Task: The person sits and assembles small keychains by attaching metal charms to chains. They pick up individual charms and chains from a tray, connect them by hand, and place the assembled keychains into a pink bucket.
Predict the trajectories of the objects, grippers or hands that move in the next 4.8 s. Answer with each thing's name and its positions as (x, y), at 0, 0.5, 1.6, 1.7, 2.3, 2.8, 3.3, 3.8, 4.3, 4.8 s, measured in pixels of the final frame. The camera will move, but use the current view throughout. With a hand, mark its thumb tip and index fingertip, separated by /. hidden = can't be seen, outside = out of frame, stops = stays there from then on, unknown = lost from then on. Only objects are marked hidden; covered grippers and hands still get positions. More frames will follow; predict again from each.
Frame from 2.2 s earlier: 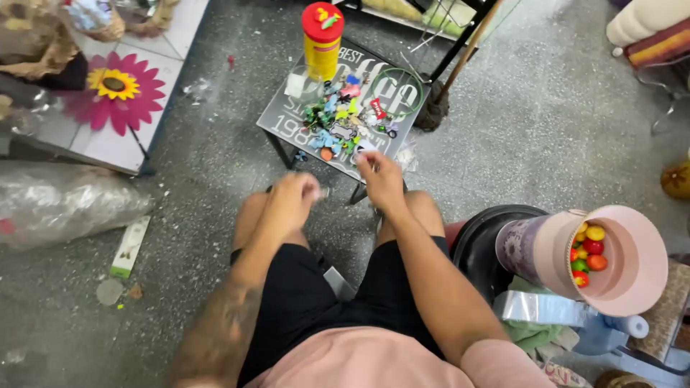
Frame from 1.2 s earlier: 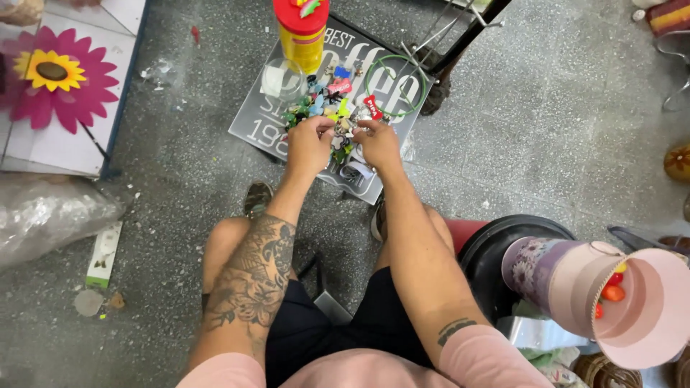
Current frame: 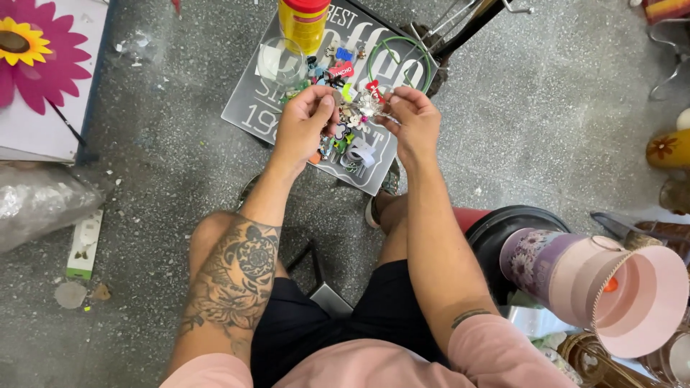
bunch of silver charms and clasps: (350, 110) (329, 121) (346, 107) (348, 106) (344, 108) (342, 110) (341, 111) (342, 109) stops
left hand: (329, 99)/(340, 95) (312, 87)/(324, 118) (338, 100)/(342, 97) (340, 100)/(345, 98) (356, 112)/(350, 110) (351, 109)/(351, 100) stops
right hand: (393, 99)/(397, 90) (368, 106)/(368, 100) (357, 115)/(360, 97) (355, 113)/(361, 98) (367, 105)/(364, 99) (356, 118)/(355, 104) (361, 109)/(350, 105) (359, 117)/(357, 104) (354, 130)/(361, 111) (350, 131)/(361, 107)

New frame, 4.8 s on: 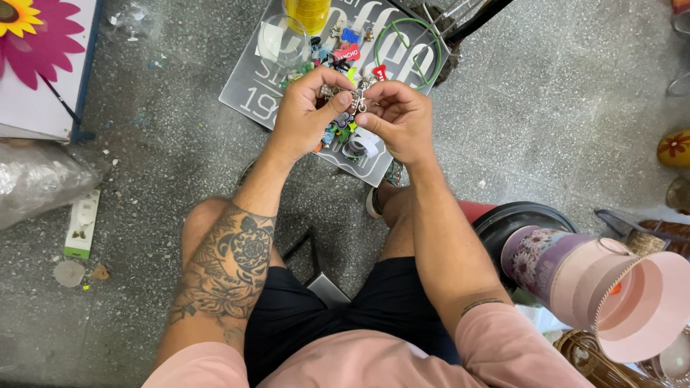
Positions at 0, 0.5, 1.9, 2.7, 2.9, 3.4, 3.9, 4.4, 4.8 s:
bunch of silver charms and clasps: (353, 99) (354, 97) (352, 93) (338, 102) (339, 101) (345, 94) (344, 94) (349, 95) (349, 95)
right hand: (355, 121)/(367, 96) (357, 115)/(368, 98) (368, 91)/(368, 88) (361, 105)/(353, 96) (358, 106)/(353, 95) (356, 101)/(361, 89) (354, 103)/(359, 87) (359, 100)/(363, 93) (357, 107)/(362, 92)

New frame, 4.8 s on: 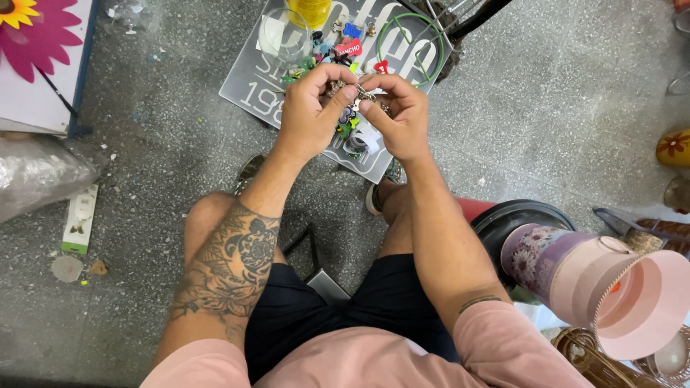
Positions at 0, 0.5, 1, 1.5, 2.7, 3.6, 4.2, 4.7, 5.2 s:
bunch of silver charms and clasps: (353, 91) (350, 88) (351, 87) (349, 89) (351, 93) (347, 93) (332, 94) (347, 93) (360, 86)
right hand: (360, 103)/(365, 87) (368, 98)/(364, 88) (366, 95)/(358, 86) (362, 100)/(358, 85) (365, 97)/(367, 86) (368, 88)/(373, 80) (428, 64)/(377, 50) (355, 94)/(358, 84) (377, 79)/(377, 76)

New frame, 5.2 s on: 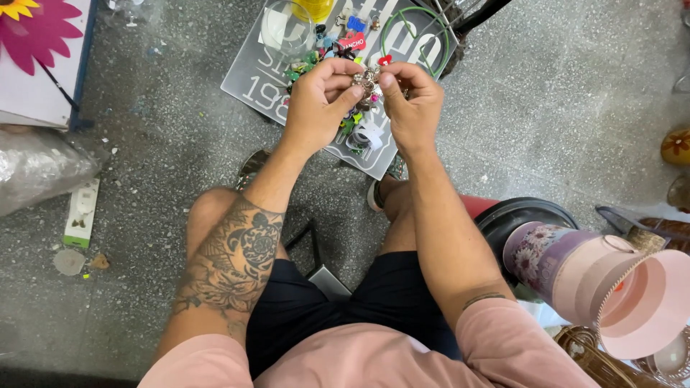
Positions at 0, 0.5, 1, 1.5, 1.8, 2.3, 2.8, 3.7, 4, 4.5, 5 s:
bunch of silver charms and clasps: (364, 81) (359, 77) (358, 83) (351, 90) (352, 91) (362, 96) (364, 87) (355, 87) (351, 84) (347, 82) (350, 86)
left hand: (362, 90)/(362, 71) (361, 84)/(356, 74) (357, 84)/(361, 70) (353, 82)/(358, 65) (352, 82)/(358, 69) (358, 90)/(357, 51) (362, 82)/(366, 73) (352, 75)/(358, 57) (347, 73)/(351, 53) (359, 87)/(355, 58) (352, 77)/(349, 58)
right hand: (382, 74)/(382, 71) (362, 84)/(367, 71) (358, 89)/(366, 74) (353, 103)/(360, 100) (353, 102)/(361, 91) (380, 84)/(389, 72) (374, 91)/(379, 80) (345, 110)/(358, 77) (356, 100)/(363, 83) (355, 96)/(356, 86) (362, 93)/(365, 76)

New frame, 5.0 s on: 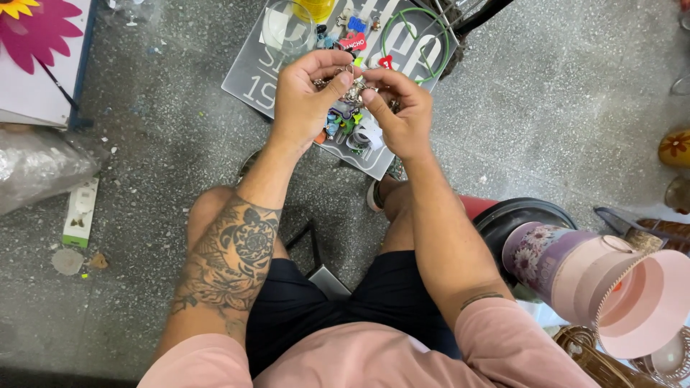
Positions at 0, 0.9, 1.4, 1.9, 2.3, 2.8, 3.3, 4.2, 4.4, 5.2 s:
bunch of silver charms and clasps: (351, 86) (353, 87) (353, 87) (359, 86) (358, 87) (359, 87) (354, 88) (356, 88) (355, 87) (359, 102)
left hand: (353, 77)/(351, 58) (357, 73)/(356, 62) (351, 68)/(350, 56) (351, 68)/(348, 48) (348, 72)/(348, 61) (366, 82)/(367, 78) (355, 68)/(359, 65) (359, 73)/(364, 66) (353, 68)/(359, 63) (365, 83)/(364, 78)
right hand: (363, 92)/(367, 76) (360, 92)/(362, 84) (355, 97)/(365, 86) (384, 78)/(386, 62) (373, 88)/(378, 77) (362, 91)/(377, 77) (359, 99)/(367, 91) (350, 101)/(365, 89) (353, 97)/(363, 86) (365, 95)/(357, 90)

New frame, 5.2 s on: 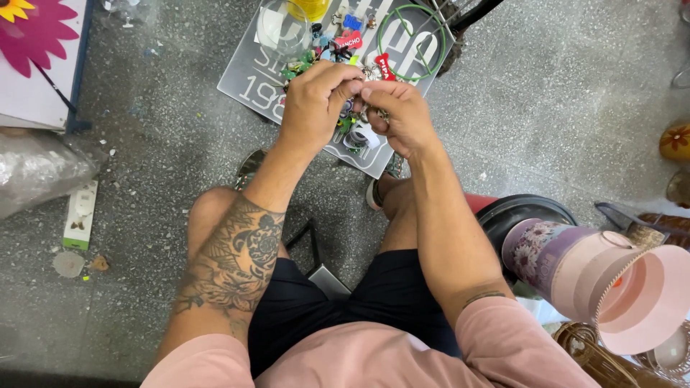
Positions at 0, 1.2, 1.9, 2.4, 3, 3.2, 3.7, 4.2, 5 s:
bunch of silver charms and clasps: (356, 101) (353, 90) (353, 90) (353, 104) (350, 88) (340, 92) (325, 99) (326, 94) (328, 84)
left hand: (361, 82)/(360, 77) (355, 72)/(355, 69) (355, 73)/(359, 67) (364, 87)/(368, 87) (349, 65)/(358, 73) (335, 64)/(345, 68) (330, 78)/(343, 79) (344, 131)/(334, 137) (323, 60)/(350, 52)
right hand: (361, 94)/(353, 89) (356, 97)/(360, 82) (354, 95)/(357, 91) (353, 102)/(354, 97) (367, 92)/(364, 87) (370, 90)/(373, 85) (389, 72)/(390, 75) stops

